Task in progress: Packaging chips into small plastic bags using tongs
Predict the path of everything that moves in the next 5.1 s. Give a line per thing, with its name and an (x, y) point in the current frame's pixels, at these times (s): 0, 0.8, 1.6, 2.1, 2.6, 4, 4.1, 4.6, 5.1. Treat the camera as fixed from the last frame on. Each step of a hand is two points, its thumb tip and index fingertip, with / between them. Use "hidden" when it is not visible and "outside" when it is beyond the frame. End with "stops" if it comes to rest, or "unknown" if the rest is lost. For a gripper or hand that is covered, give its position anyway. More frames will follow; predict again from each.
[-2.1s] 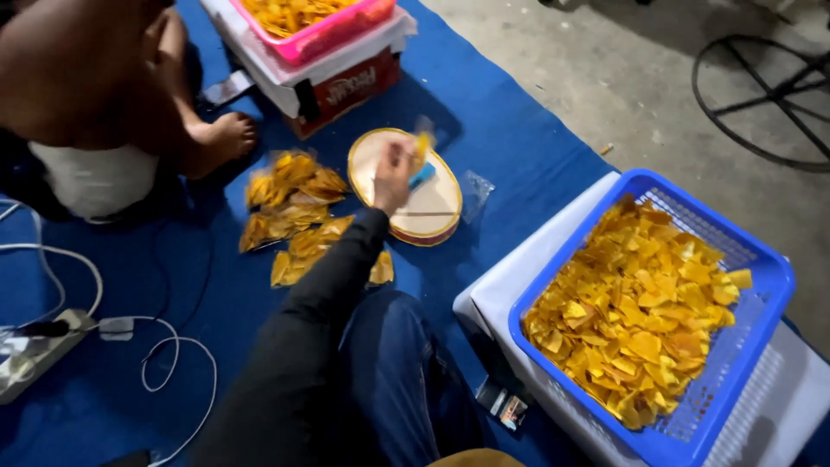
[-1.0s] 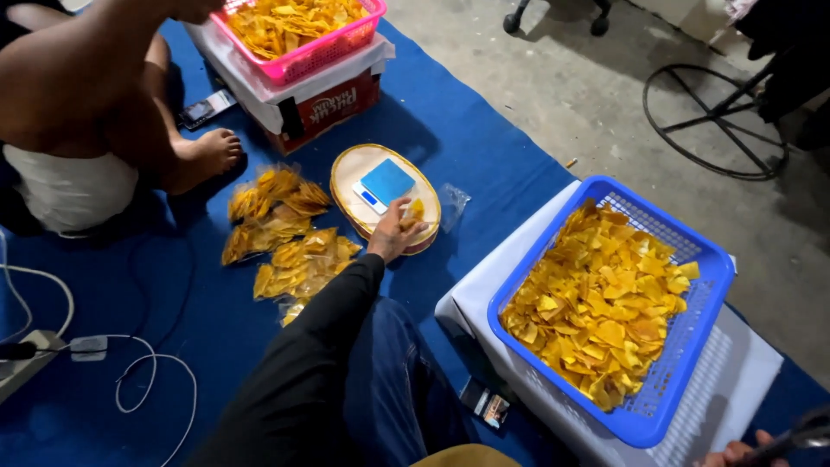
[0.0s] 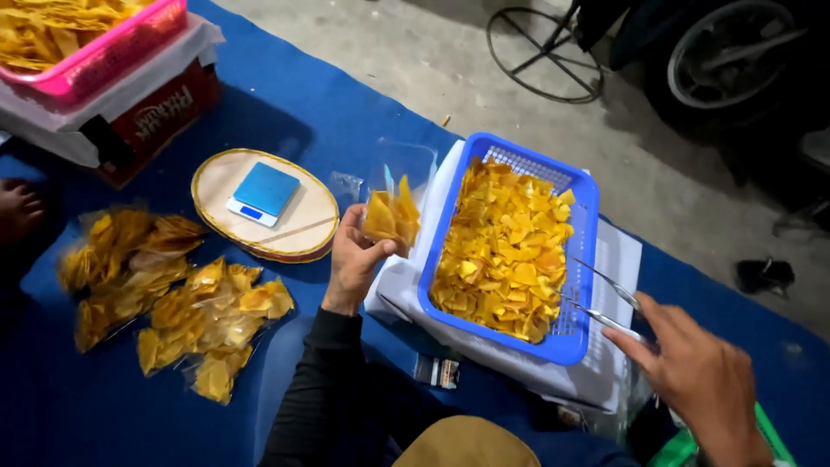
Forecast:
small clear plastic bag of chips: (393, 210) (397, 228) (402, 230) (405, 227) (421, 240) (423, 245) (416, 240) (397, 216) (395, 222)
metal tongs with black grips: (616, 305) (532, 245) (525, 231) (572, 254) (622, 307) (522, 271) (525, 263) (567, 260) (549, 218)
left hand: (397, 249)/(377, 210) (369, 225)/(380, 201) (377, 227)/(386, 203) (381, 225)/(391, 199) (396, 231)/(401, 197) (395, 241)/(404, 204) (389, 238)/(401, 203) (364, 220)/(381, 196) (362, 220)/(375, 196)
right hand: (612, 339)/(645, 297) (525, 263)/(556, 238) (524, 249)/(543, 218) (578, 275)/(593, 246) (646, 339)/(642, 311) (550, 293)/(542, 276) (553, 290)/(550, 272) (569, 283)/(598, 255) (558, 234)/(569, 210)

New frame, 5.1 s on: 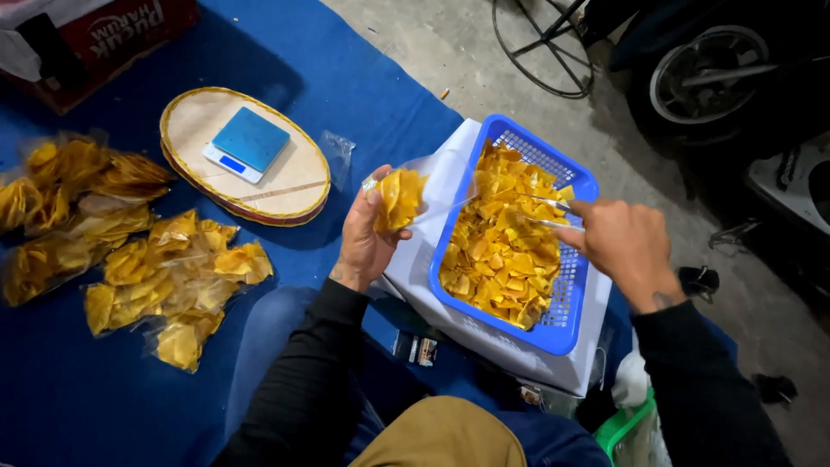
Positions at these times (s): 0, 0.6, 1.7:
small clear plastic bag of chips: (405, 198) (409, 201) (385, 184)
metal tongs with black grips: (555, 214) (578, 221) (611, 239)
left hand: (372, 192)/(384, 167) (387, 196)/(396, 170) (359, 186)/(369, 159)
right hand: (563, 231)/(574, 208) (592, 240)/(609, 218) (635, 282)/(632, 262)

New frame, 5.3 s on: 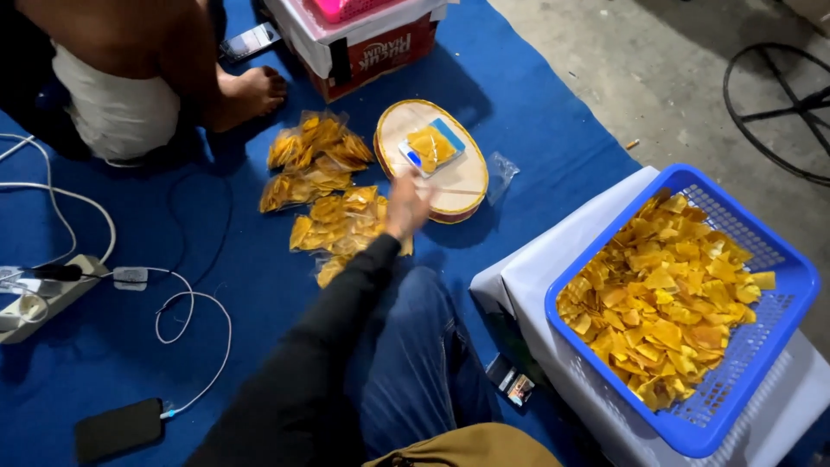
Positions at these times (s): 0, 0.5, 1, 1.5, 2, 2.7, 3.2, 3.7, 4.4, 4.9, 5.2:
small clear plastic bag of chips: (429, 147) (425, 146) (465, 173) (460, 173) (497, 249) (504, 237) (505, 240) stops
metal tongs with black grips: hidden hidden hidden (787, 421) (703, 328) (738, 318) (696, 251) (760, 350) (734, 362) (787, 390) (763, 371)
left hand: (434, 184)/(421, 168) (415, 125)/(404, 125) (456, 157)/(456, 155) (466, 200)/(456, 161) (513, 274)/(503, 240) (518, 267)/(510, 228) stops

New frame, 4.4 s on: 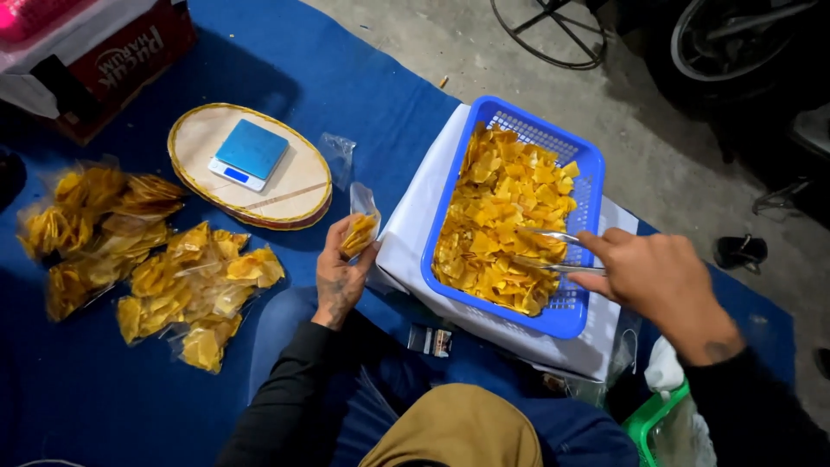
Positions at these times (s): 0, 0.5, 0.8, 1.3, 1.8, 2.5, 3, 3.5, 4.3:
small clear plastic bag of chips: (361, 227) (362, 229) (362, 227) (360, 228) (363, 228) (361, 226) (364, 228) (389, 266) (431, 358)
metal tongs with black grips: (565, 253) (601, 259) (584, 253) (520, 183) (564, 203) (572, 253) (579, 242) (617, 295) (586, 361)
left hand: (379, 250)/(362, 217) (380, 251)/(361, 220) (380, 250)/(360, 217) (379, 245)/(357, 214) (380, 251)/(364, 218) (380, 249)/(362, 218) (381, 251)/(363, 219) (393, 283)/(389, 248) (414, 400)/(432, 323)
right hand: (574, 280)/(590, 229) (614, 282)/(631, 251) (594, 271)/(609, 236) (538, 209)/(550, 173) (568, 220)/(583, 193) (577, 281)/(596, 234) (585, 259)/(601, 229) (648, 335)/(644, 293) (622, 391)/(601, 346)

